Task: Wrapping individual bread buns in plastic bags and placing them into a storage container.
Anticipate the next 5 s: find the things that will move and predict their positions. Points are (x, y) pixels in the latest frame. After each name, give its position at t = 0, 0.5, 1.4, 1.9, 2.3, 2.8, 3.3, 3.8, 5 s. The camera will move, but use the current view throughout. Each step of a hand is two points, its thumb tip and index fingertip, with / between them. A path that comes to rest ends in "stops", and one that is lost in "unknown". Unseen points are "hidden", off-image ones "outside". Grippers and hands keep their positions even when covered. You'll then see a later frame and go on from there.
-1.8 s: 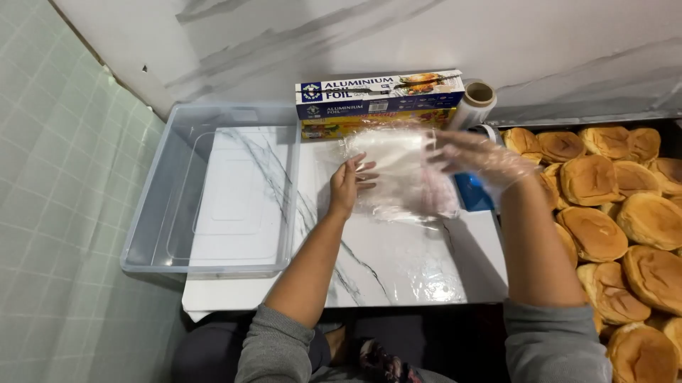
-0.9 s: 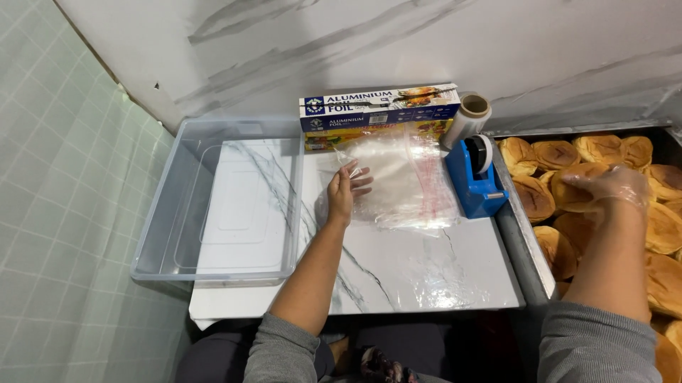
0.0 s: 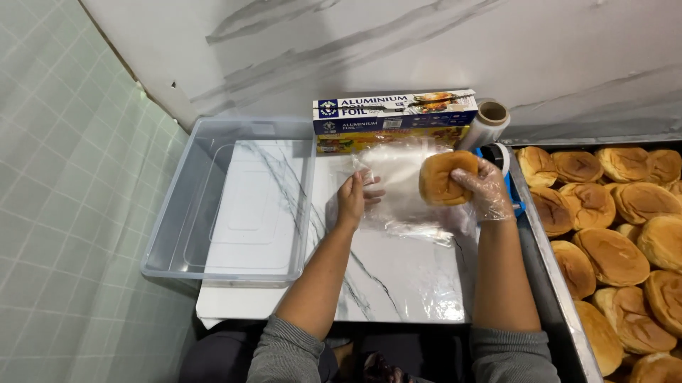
golden bread bun: (448, 178) (422, 184) (393, 186) (384, 181) (371, 170) (384, 177) (397, 201) (394, 199) (394, 185)
clear plastic bag: (403, 185) (411, 186) (402, 189) (398, 180) (385, 165) (393, 169) (398, 200) (396, 195) (397, 177)
left hand: (354, 172)/(367, 170) (392, 191)/(379, 168) (396, 198)/(386, 179) (387, 185)/(375, 174) (372, 171)/(364, 169) (389, 182)/(378, 169) (386, 181)/(386, 173) (367, 169)/(376, 171) (366, 176)/(362, 190)
right hand: (450, 172)/(459, 158) (434, 175)/(439, 168) (415, 194)/(415, 175) (437, 162)/(427, 168) (423, 176)/(428, 179) (411, 171)/(401, 160) (418, 179)/(411, 176) (430, 174)/(431, 174) (431, 177)/(431, 183)

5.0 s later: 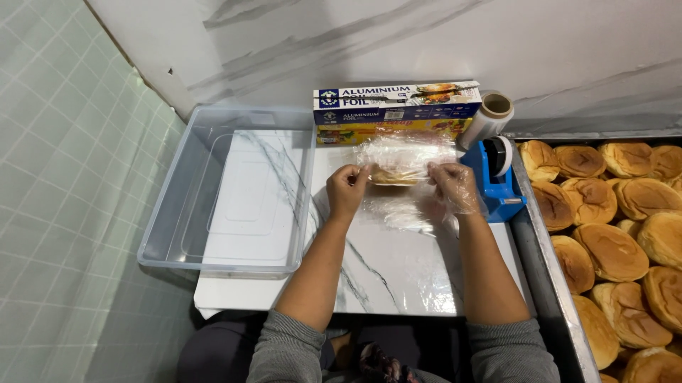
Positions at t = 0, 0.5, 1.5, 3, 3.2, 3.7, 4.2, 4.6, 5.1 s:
golden bread bun: (395, 177) (393, 179) (408, 163) (355, 171) (338, 163) (271, 131) (287, 135) stops
clear plastic bag: (397, 169) (395, 176) (403, 161) (356, 171) (339, 163) (271, 131) (284, 135) stops
left hand: (367, 167)/(363, 182) (368, 181)/(366, 189) (377, 171)/(359, 148) (349, 168)/(350, 167) (324, 158)/(330, 157) (262, 127)/(252, 138) (289, 135)/(263, 137) (291, 146)/(246, 145) (295, 148)/(293, 138)
right hand: (432, 169)/(432, 175) (421, 184)/(436, 177) (399, 176)/(406, 154) (413, 171)/(414, 165) stops

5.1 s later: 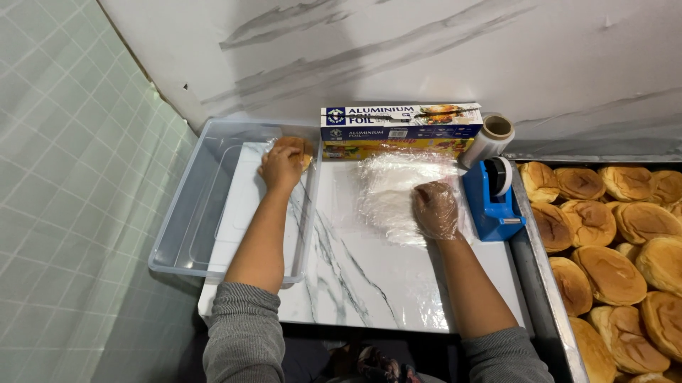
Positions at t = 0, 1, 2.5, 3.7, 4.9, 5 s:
left hand: (300, 163)/(298, 153) (407, 212)/(415, 204) (413, 215)/(413, 199) (393, 199)/(383, 199) (389, 196)/(380, 179) (393, 200)/(384, 181)
right hand: (414, 193)/(415, 189) (452, 181)/(446, 175) (420, 190)/(424, 172) (420, 192)/(418, 193) (435, 202)/(412, 171) (434, 202)/(415, 173)

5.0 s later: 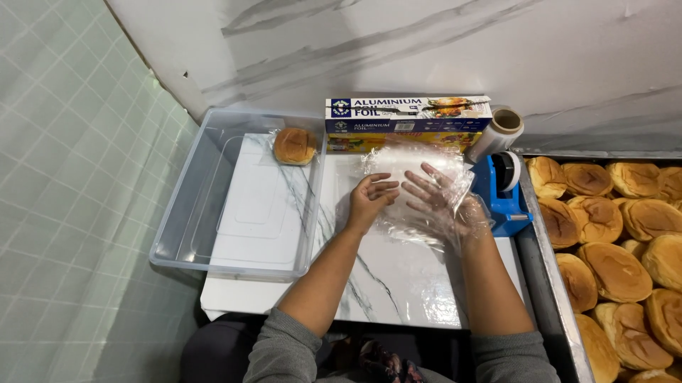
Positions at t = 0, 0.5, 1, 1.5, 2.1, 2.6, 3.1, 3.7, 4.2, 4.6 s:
golden bread bun: (559, 220) (559, 220) (559, 220) (559, 220) (559, 220) (559, 220) (559, 220) (565, 225) (537, 131) (447, 172)
left hand: (399, 194)/(389, 175) (411, 211)/(405, 189) (410, 213)/(402, 185) (403, 194)/(385, 164) (389, 188)/(396, 170) (355, 177)/(363, 163) (358, 176)/(361, 163) (355, 177)/(360, 161) (356, 176)/(364, 166) (356, 174)/(372, 171)
right hand: (441, 197)/(421, 167) (443, 192)/(434, 157) (448, 183)/(438, 151) (441, 184)/(416, 161) (429, 193)/(405, 168) (495, 158)/(485, 138) (540, 207)/(554, 194) (552, 230)/(573, 225) (544, 138)/(572, 117) (451, 172)/(464, 152)

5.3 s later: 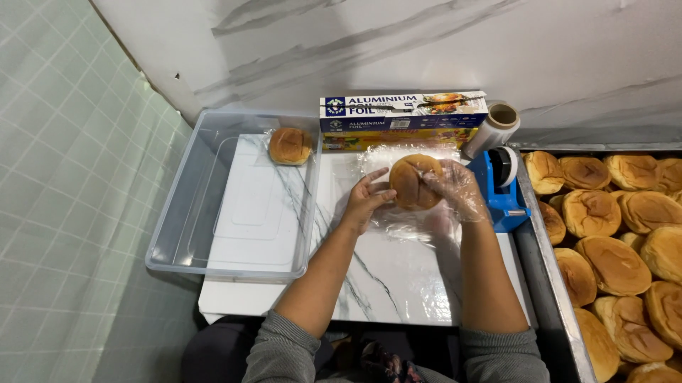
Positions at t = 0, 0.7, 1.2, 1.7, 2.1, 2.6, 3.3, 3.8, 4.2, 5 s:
golden bread bun: (416, 182) (394, 186) (380, 175) (369, 170) (390, 180) (399, 203) (400, 190) (393, 174) (393, 186) (390, 181)
clear plastic bag: (410, 186) (406, 188) (400, 172) (386, 160) (399, 167) (399, 200) (402, 192) (395, 175) (396, 176) (390, 175)
left hand: (396, 193)/(385, 170) (397, 197)/(386, 176) (386, 182)/(370, 167) (374, 175)/(365, 168) (388, 183)/(380, 172) (386, 179)/(387, 176) (377, 171)/(380, 174) (375, 174)/(373, 172) (364, 174)/(364, 192) (364, 184)/(364, 194)
right hand: (423, 176)/(433, 162) (414, 197)/(417, 171) (461, 160)/(441, 165) (432, 181)/(420, 154) (412, 172)/(413, 160) (407, 194)/(407, 178) (441, 170)/(439, 170) (422, 176)/(424, 176) (435, 178)/(430, 185) (370, 200)/(364, 190)

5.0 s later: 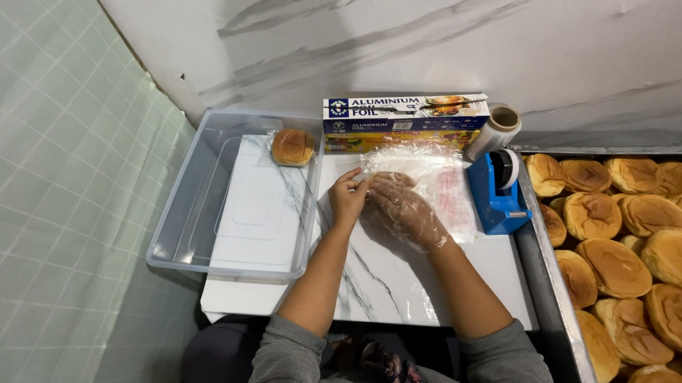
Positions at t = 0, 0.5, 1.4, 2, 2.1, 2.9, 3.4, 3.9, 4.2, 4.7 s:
golden bread bun: (392, 181) (391, 177) (366, 176) (272, 136) (277, 137) (291, 142) stops
clear plastic bag: (392, 176) (387, 175) (366, 173) (274, 136) (278, 137) (291, 142) stops
left hand: (366, 184)/(366, 194) (360, 173)/(365, 168) (362, 165)/(361, 172) (262, 136)/(262, 140) (268, 136)/(262, 144) (288, 141)/(270, 129) (311, 123)/(290, 98) (407, 208)/(408, 187) (407, 206)/(409, 191) (386, 182)/(397, 173)
right hand: (372, 199)/(367, 190) (394, 190)/(396, 173) (401, 188)/(403, 191) (420, 170)/(420, 176) (420, 171)/(419, 177) (416, 171)/(417, 177) (444, 166)/(447, 162) (457, 165)/(461, 160) (465, 163)/(470, 158) (456, 160)/(441, 168)

